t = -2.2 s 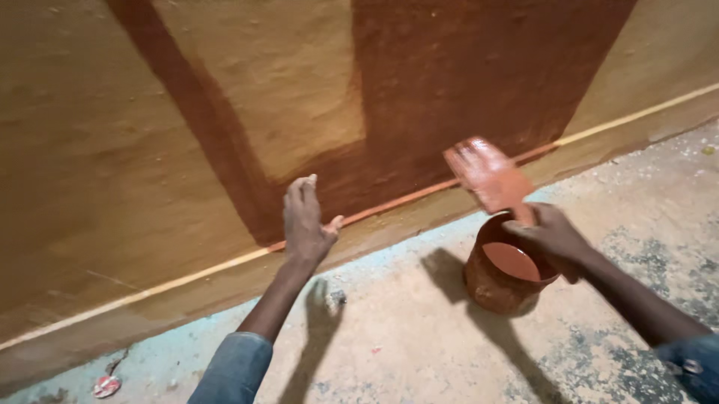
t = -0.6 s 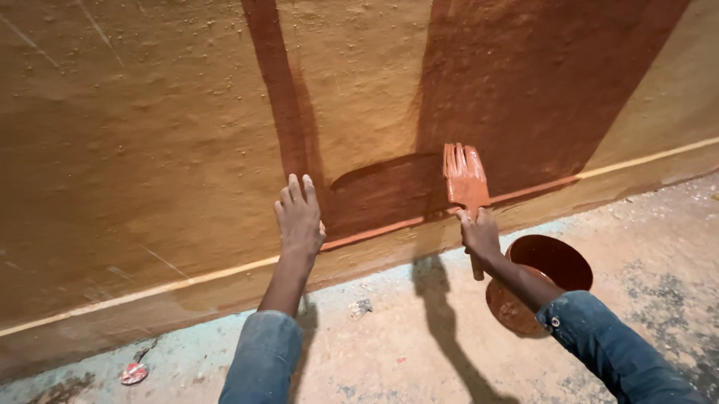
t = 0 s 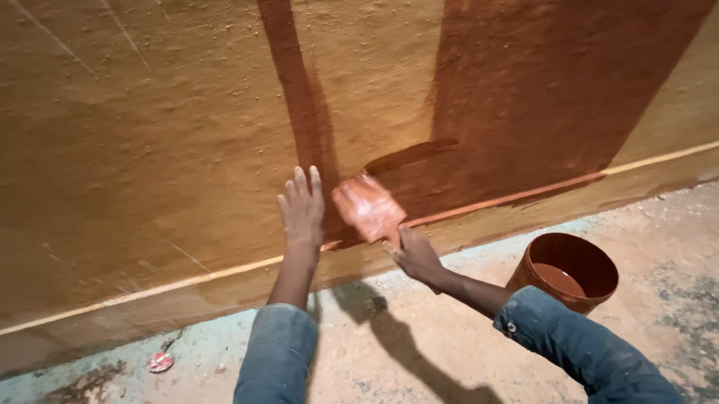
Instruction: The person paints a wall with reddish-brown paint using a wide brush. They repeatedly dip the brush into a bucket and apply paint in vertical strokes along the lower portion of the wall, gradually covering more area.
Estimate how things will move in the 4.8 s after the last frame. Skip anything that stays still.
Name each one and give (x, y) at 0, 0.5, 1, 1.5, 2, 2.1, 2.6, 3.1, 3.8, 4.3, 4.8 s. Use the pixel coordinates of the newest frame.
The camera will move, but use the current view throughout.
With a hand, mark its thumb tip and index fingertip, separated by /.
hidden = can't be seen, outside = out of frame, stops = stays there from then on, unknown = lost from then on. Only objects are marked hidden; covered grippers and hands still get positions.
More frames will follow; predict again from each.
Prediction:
wide paint-covered brush: (374, 213) (413, 203) (464, 205) (337, 244) (415, 214) (431, 210) (457, 156) (424, 172) (410, 166) (414, 172) (425, 172)
left hand: (308, 203)/(310, 165) (295, 221)/(306, 177) (319, 211)/(329, 168) (306, 214)/(295, 170) (303, 223)/(294, 180) (304, 223)/(296, 180) (330, 191)/(305, 151) (323, 158)/(311, 135) (332, 173)/(311, 134) (331, 181)/(305, 134) (319, 182)/(298, 135)
right hand: (385, 244)/(400, 238) (415, 230)/(431, 228) (449, 228)/(458, 235) (336, 273)/(348, 264) (408, 246)/(419, 236) (421, 241)/(431, 235) (443, 193)/(451, 206) (409, 198)/(411, 211) (414, 178)/(402, 196) (417, 186)/(407, 207) (418, 194)/(423, 212)

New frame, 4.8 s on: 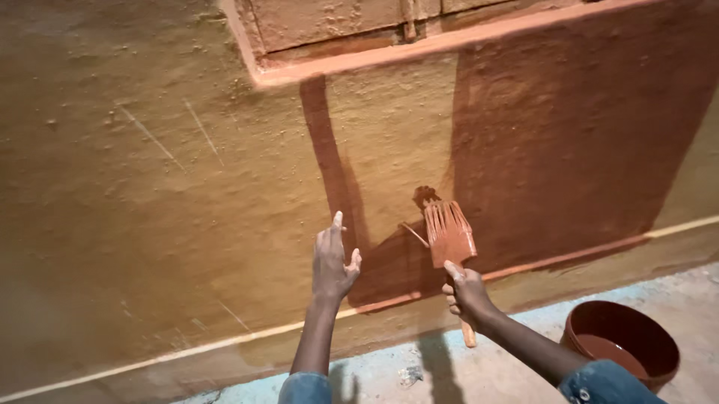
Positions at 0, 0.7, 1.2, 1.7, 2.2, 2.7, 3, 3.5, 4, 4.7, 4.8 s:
wide paint-covered brush: (452, 244) (421, 260) (399, 270) (497, 248) (419, 265) (408, 266) (419, 219) (394, 265) (399, 293) (387, 228) (388, 253)
left hand: (353, 253)/(336, 214) (358, 270)/(346, 227) (369, 274)/(358, 231) (373, 270)/(360, 227) (358, 287)/(359, 235) (351, 295)/(356, 243) (357, 291)/(342, 232) (350, 299)/(338, 239) (351, 309)/(346, 252) (352, 295)/(343, 241) (352, 297)/(342, 243)
right hand: (446, 264)/(451, 281) (416, 281)/(423, 298) (406, 294)/(417, 309) (488, 261)/(486, 280) (420, 286)/(430, 303) (422, 288)/(436, 293) (434, 255)/(443, 259) (401, 291)/(413, 302) (404, 309)/(412, 318) (392, 258)/(409, 264) (396, 277)/(410, 283)

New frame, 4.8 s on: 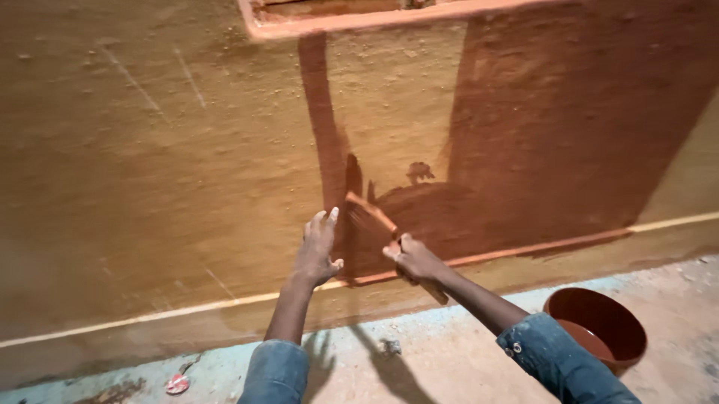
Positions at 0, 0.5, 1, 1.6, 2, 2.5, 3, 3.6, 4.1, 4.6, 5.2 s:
wide paint-covered brush: (380, 221) (380, 310) (389, 239) (453, 217) (432, 216) (365, 257) (475, 208) (376, 263) (465, 206) (464, 203) (380, 254)
left hand: (341, 263)/(334, 208) (356, 266)/(341, 215) (359, 238)/(347, 203) (361, 247)/(360, 212) (370, 237)/(361, 198) (345, 229)/(332, 197) (353, 234)/(342, 200) (369, 225)/(356, 191) (347, 214)/(327, 185) (346, 217)/(325, 190) (345, 221)/(325, 191)
right hand: (386, 245)/(399, 252) (386, 321)/(393, 331) (394, 260)/(400, 269) (448, 234)/(446, 247) (425, 238)/(424, 249) (374, 275)/(377, 286) (462, 227)/(455, 246) (380, 279)/(390, 274) (454, 231)/(461, 235) (445, 229)/(450, 238) (401, 275)/(410, 268)

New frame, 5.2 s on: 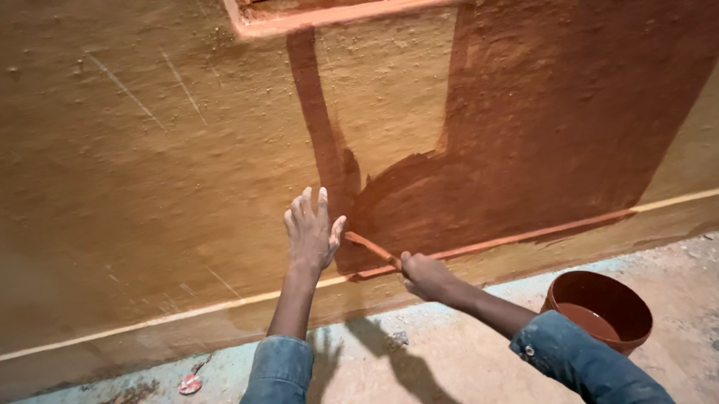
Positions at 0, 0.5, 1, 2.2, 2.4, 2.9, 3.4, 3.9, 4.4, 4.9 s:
wide paint-covered brush: (379, 251) (476, 138) (373, 240) (393, 247) (389, 235) (476, 175) (487, 184) (391, 225) (457, 188) (501, 178)
left hand: (343, 219)/(322, 190) (332, 216)/(323, 191) (343, 221)/(337, 193) (346, 224)/(339, 194) (350, 219)/(342, 191) (368, 221)/(358, 191) (381, 217)/(371, 186) (363, 212)/(350, 184) (381, 221)/(373, 194) (382, 219)/(370, 188)
right hand: (400, 271)/(409, 265) (456, 173)/(464, 171) (391, 264)/(395, 269) (402, 266)/(408, 274) (399, 253)/(410, 260) (478, 197)/(478, 212) (475, 200)/(473, 211) (399, 252)/(409, 258) (453, 206)/(466, 205) (472, 202)/(479, 207)

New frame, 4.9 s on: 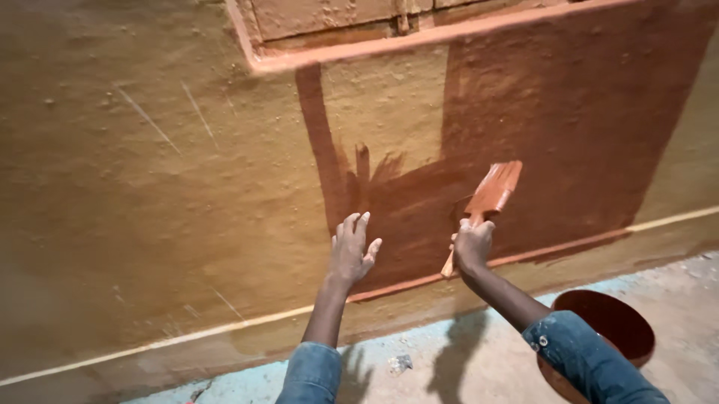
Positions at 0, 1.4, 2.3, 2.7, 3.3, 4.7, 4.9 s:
wide paint-covered brush: (490, 198) (491, 174) (372, 259) (376, 200) (371, 215) (466, 169) (481, 182)
left hand: (378, 240)/(365, 211) (346, 215)/(341, 202) (340, 212)/(325, 193) (348, 215)/(320, 194) (350, 233)/(332, 202) (336, 227)/(322, 205) (339, 225)/(325, 206)
right hand: (464, 222)/(471, 226) (489, 190)/(475, 201) (384, 265)/(397, 277) (388, 221)/(398, 230) (381, 234)/(396, 234) (463, 195)/(454, 207) (474, 201)/(468, 214)

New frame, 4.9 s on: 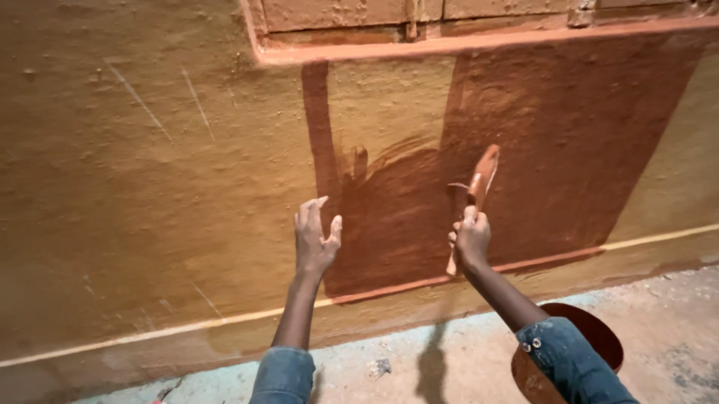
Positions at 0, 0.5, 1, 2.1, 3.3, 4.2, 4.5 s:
wide paint-covered brush: (480, 185) (425, 231) (558, 312) (566, 329) (568, 324) (658, 364) (641, 352)
left hand: (338, 218)/(325, 198) (350, 230)/(339, 210) (464, 280)/(462, 272) (522, 351)/(501, 295) (525, 342)/(517, 293) (523, 341)/(518, 295) (523, 337)/(516, 288)
right hand: (472, 203)/(465, 216) (427, 253)/(437, 260) (558, 345)/(579, 335) (591, 335)/(595, 331) (602, 315)/(602, 313) (664, 346)/(661, 337) (693, 366)/(686, 356)

